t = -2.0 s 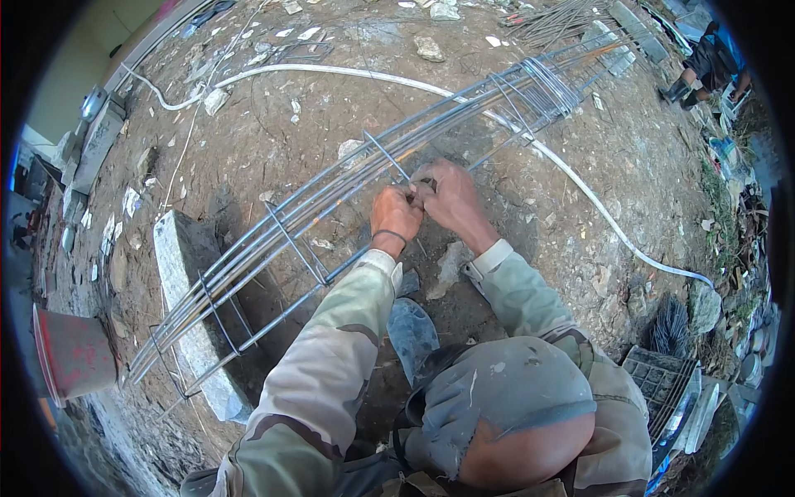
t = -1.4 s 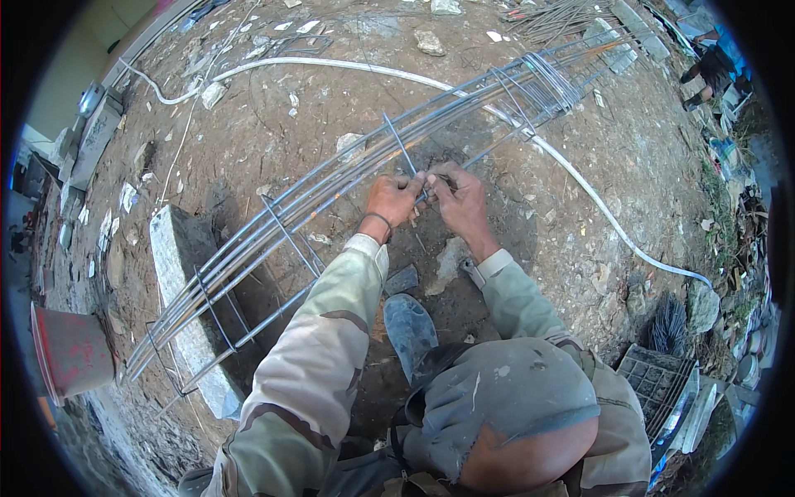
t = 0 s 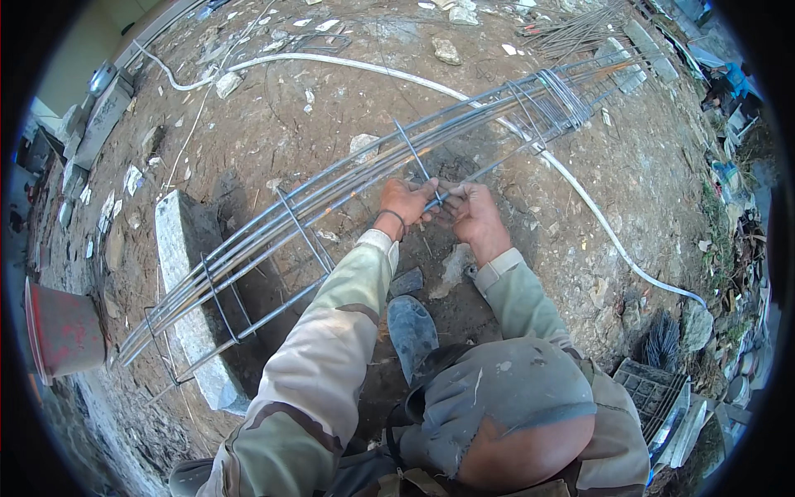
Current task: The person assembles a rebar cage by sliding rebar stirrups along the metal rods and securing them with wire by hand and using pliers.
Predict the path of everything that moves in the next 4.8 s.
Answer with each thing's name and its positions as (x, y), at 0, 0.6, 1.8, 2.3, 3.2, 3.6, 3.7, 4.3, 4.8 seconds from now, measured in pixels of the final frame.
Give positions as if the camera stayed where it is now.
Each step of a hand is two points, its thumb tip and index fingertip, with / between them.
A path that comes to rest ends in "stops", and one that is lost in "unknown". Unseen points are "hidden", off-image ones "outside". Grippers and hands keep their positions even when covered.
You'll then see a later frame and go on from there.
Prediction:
metal pliers: (471, 272) (471, 272) (471, 272) (471, 272) (490, 281) (472, 246) (471, 245) (457, 256) (479, 237)
right hand: (452, 186)/(440, 183) (451, 200)/(449, 198) (453, 203)/(455, 204) (455, 204)/(447, 205) (492, 296)/(497, 301) (480, 256)/(482, 260) (481, 253)/(486, 260) (463, 276)/(464, 275) (494, 258)/(503, 252)

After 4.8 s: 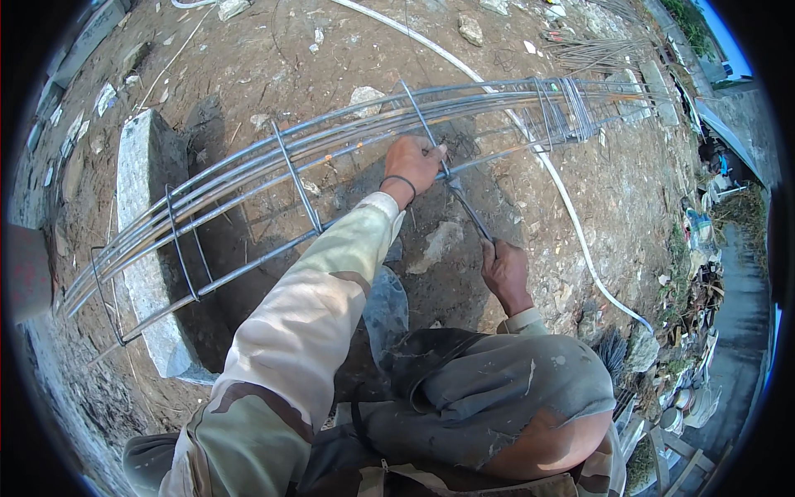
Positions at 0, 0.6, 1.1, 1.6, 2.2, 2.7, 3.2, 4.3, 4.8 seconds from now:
metal pliers: (476, 220) (482, 220) (469, 225) (461, 237) (455, 241) (464, 248) (471, 254) (464, 281) (464, 281)
thin tie wire: hidden hidden hidden hidden (438, 175) (416, 200) (447, 203) (262, 316) (289, 365)
left hand: (440, 150)/(435, 160) (441, 149)/(436, 160) (437, 150)/(432, 159) (439, 150)/(433, 161) (436, 150)/(430, 160) (420, 217)/(417, 194) (447, 207)/(448, 199) (257, 324)/(258, 313) (273, 412)/(278, 394)
right hand: (481, 244)/(490, 240) (487, 243)/(502, 237) (475, 250)/(490, 251) (469, 255)/(457, 275) (465, 257)/(438, 269) (472, 256)/(446, 266) (480, 266)/(453, 262) (470, 236)/(472, 206) (376, 201)/(343, 132)

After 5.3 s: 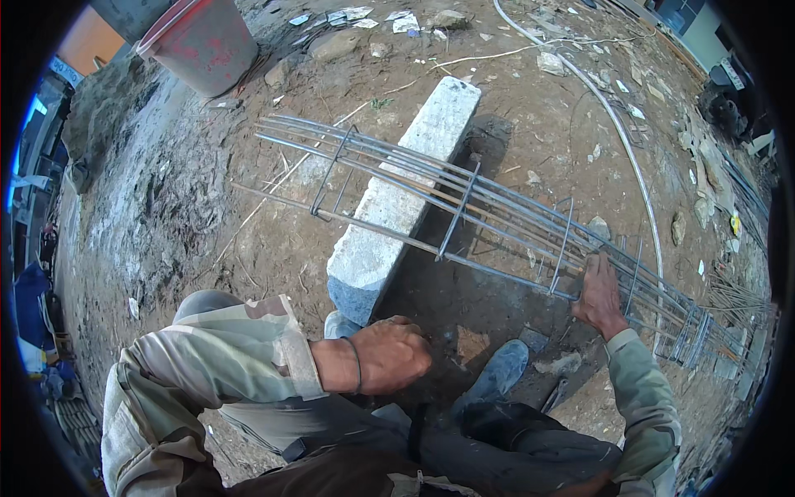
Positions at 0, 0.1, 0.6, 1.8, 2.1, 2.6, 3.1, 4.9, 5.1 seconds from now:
thin tie wire: (434, 348) (433, 346) (383, 264) (545, 260) (583, 274) (573, 280) (558, 262) (553, 247) (552, 246)
long steel rebar rod: (478, 214) (474, 227) (536, 259) (536, 259) (536, 259) (534, 260) (531, 259) (528, 259) (523, 254)
left hand: (396, 373)/(412, 363) (396, 369)/(414, 358) (381, 272)/(387, 268) (545, 251)/(546, 255) (549, 236)/(549, 228) (542, 250)/(543, 246) (540, 240)/(538, 239) (540, 248)/(549, 243) (544, 246)/(541, 219)
right hand: (581, 298)/(590, 260) (579, 300)/(589, 262) (572, 322)/(588, 304) (542, 265)/(540, 265) (585, 274)/(587, 271) (580, 297)/(585, 299) (564, 274)/(569, 275) (569, 267)/(568, 257) (565, 270)/(564, 262)

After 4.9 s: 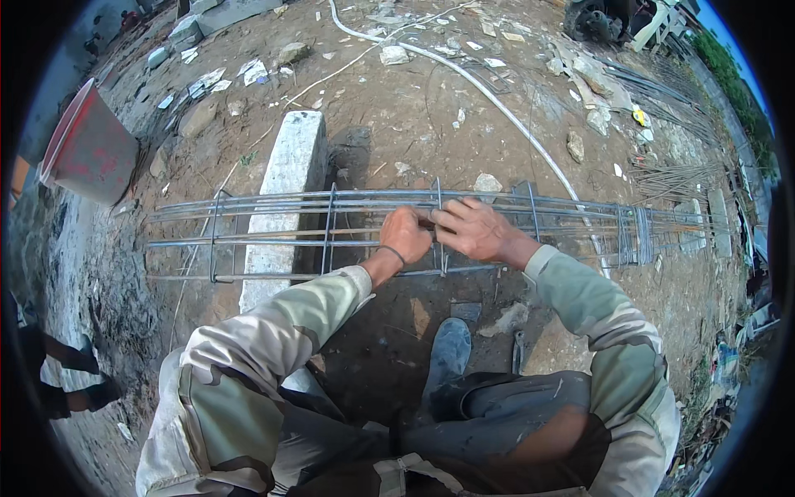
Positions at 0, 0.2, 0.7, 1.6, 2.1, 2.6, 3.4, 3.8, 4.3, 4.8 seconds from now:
metal pliers: (518, 352) (518, 352) (518, 352) (517, 362) (526, 348) (536, 321) (560, 226) (501, 214) (492, 214) (477, 212)
long steel rebar rod: (416, 244) (409, 242) (406, 245) (427, 239) (403, 227) (377, 230) (415, 233) (415, 237) (402, 241) (397, 243)
left hand: (422, 229)/(430, 221) (426, 225)/(413, 203) (422, 243)/(403, 226) (421, 245)/(424, 237) (436, 224)/(439, 223) (442, 207)/(445, 214) (442, 217)/(447, 222) (450, 221)/(451, 229) (449, 217)/(451, 228) (449, 216)/(447, 236)
right hand: (452, 234)/(447, 225) (451, 238)/(447, 232) (449, 222)/(446, 220) (509, 354)/(522, 354) (512, 368)/(520, 367) (507, 315)/(510, 314) (583, 247)/(591, 241) (530, 220)/(543, 212) (522, 220)/(535, 208) (512, 215)/(525, 196)

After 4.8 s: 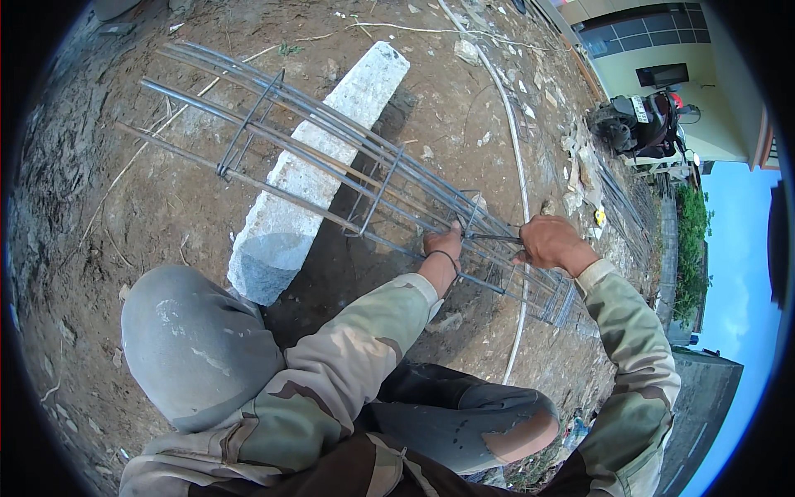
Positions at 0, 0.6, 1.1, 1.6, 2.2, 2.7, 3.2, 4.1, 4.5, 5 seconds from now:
metal pliers: (502, 239) (507, 243) (509, 244) (516, 250) (513, 248) (513, 247) (510, 253) (531, 258) (526, 234) (531, 248)
long steel rebar rod: (422, 226) (424, 226) (426, 226) (428, 225) (426, 224) (425, 225) (426, 224) (405, 213) stops
left hand: (460, 222)/(442, 234) (456, 241)/(451, 240) (458, 244)/(451, 242) (457, 240)/(449, 239) (456, 242)/(448, 239) (456, 242)/(448, 239) (456, 243)/(449, 238) (495, 241)/(501, 247) (489, 220)/(496, 222) (493, 217)/(502, 225)
right hand: (523, 254)/(536, 246) (527, 257)/(531, 246) (520, 260)/(535, 249) (517, 264)/(535, 260) (516, 263)/(536, 256) (519, 262)/(537, 254) (525, 278)/(530, 266) (520, 245)/(539, 259) (544, 249)/(546, 234) (539, 257)/(553, 245)

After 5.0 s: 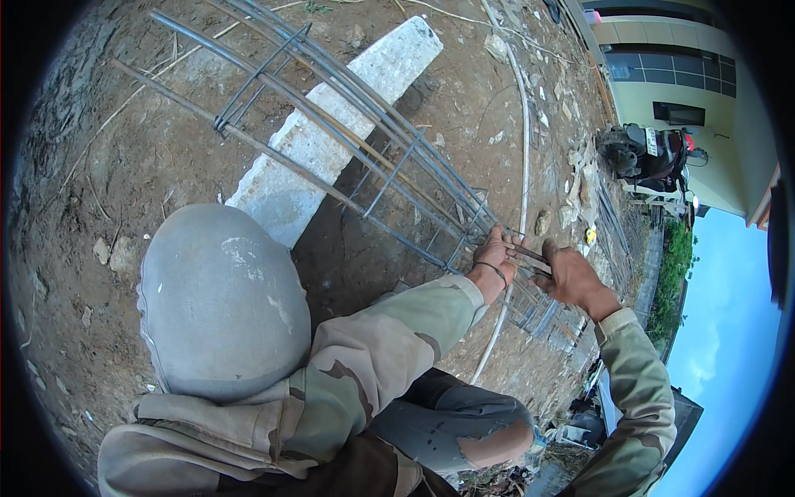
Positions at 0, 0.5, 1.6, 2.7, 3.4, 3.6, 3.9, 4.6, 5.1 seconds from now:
metal pliers: (532, 260) (530, 266) (533, 253) (523, 247) (531, 252) (532, 254) (531, 251) (529, 252) (533, 240)
left hand: (496, 219)/(504, 230) (497, 218)/(510, 230) (509, 236)/(523, 249) (493, 227)/(511, 237) (505, 223)/(523, 233) (501, 226)/(519, 233) (502, 221)/(515, 231) (506, 224)/(515, 228) (507, 221)/(512, 225)
right hand: (539, 271)/(554, 261) (536, 272)/(550, 282) (560, 261)/(565, 230) (551, 254)/(558, 241) (553, 259)/(558, 255) (541, 272)/(556, 276) (549, 265)/(557, 256) (548, 265)/(556, 257) (558, 236)/(561, 225)

